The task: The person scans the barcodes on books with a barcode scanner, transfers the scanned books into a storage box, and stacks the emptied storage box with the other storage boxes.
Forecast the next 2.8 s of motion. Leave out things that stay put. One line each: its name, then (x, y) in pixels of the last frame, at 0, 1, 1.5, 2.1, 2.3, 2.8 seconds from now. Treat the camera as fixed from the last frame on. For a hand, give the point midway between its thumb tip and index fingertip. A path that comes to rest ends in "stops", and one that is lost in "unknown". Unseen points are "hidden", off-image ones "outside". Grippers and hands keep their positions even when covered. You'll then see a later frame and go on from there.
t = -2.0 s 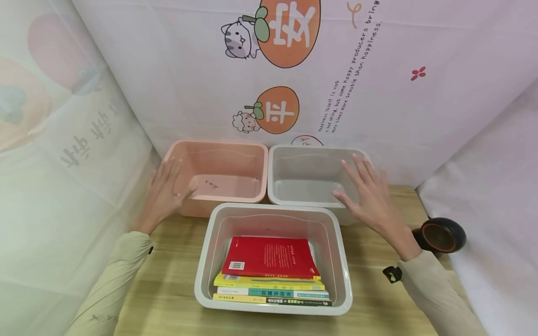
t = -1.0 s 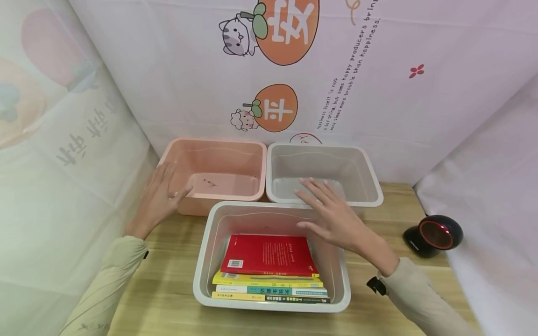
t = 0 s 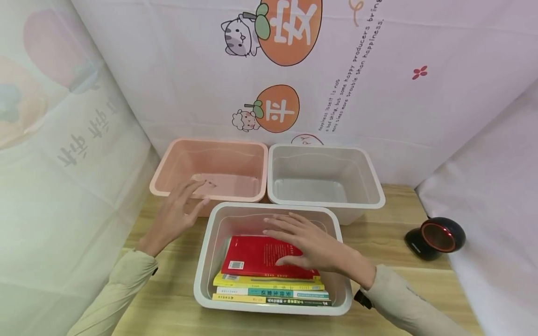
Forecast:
red book: (269, 257) (268, 256) (267, 252) (273, 231) (276, 228) (291, 209)
left hand: (212, 192) (229, 214) stops
right hand: (276, 250) (282, 273) (290, 269) (297, 227) (298, 219) (320, 189)

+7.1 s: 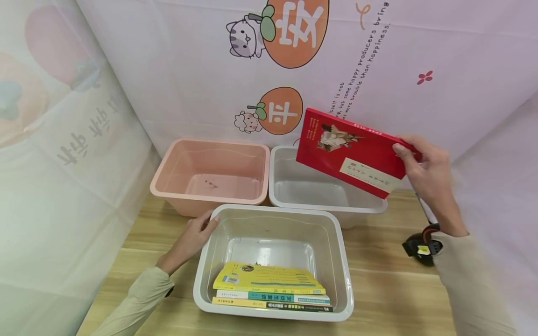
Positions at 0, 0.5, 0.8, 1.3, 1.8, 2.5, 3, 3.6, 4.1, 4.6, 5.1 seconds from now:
red book: (355, 152) (299, 145) (265, 141) (225, 157) (213, 173) (213, 195) stops
right hand: (398, 142) (340, 140) (305, 136) (257, 146) (238, 162) (244, 197) (243, 182) (262, 203) (269, 261) (280, 289) (282, 290)

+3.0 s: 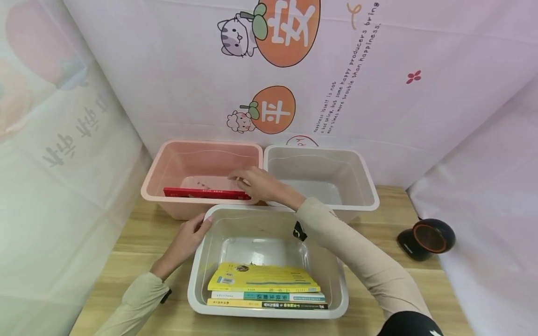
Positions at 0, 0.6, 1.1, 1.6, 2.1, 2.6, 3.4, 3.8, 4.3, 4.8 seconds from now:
yellow book with blue label: (264, 277) (264, 277) (264, 277) (264, 277) (264, 277) (264, 277) (264, 277) (264, 276) (261, 261) (263, 251)
right hand: (236, 182) (256, 202) (264, 261) (275, 288) (277, 289) (271, 288) (272, 283) (273, 289) (281, 265) (285, 244)

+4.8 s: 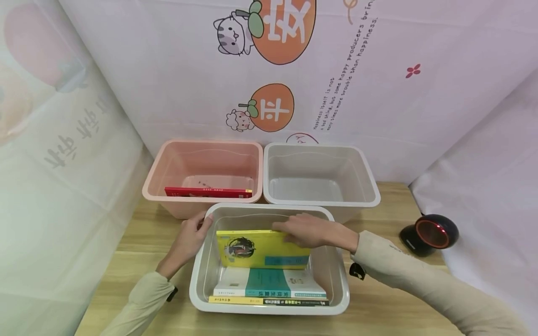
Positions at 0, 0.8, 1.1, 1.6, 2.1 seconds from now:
yellow book with blue label: (264, 249) (277, 222) (287, 201) (344, 166) (405, 149)
right hand: (285, 242) (290, 203) (305, 181) (362, 144) (429, 125)

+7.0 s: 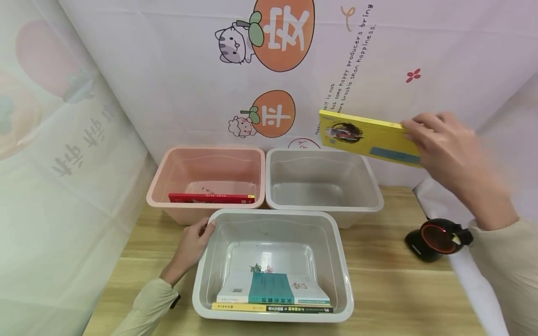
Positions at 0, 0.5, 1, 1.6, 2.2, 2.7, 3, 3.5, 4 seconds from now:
yellow book with blue label: (375, 140) (317, 138) (270, 149) (226, 158) (195, 163) (208, 199) stops
right hand: (411, 132) (357, 132) (309, 144) (264, 154) (230, 161) (226, 196) (228, 198) (233, 198) (236, 195)

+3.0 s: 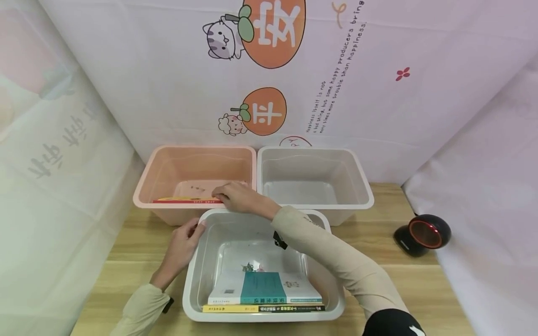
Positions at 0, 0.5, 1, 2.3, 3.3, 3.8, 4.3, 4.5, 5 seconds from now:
white and teal book: (264, 287) (264, 287) (264, 287) (264, 287) (264, 287) (263, 286) (259, 268) (260, 260) (260, 261)
right hand: (219, 198) (223, 197) (227, 195) (242, 222) (277, 290) (287, 296) (287, 266) (284, 252) (285, 253)

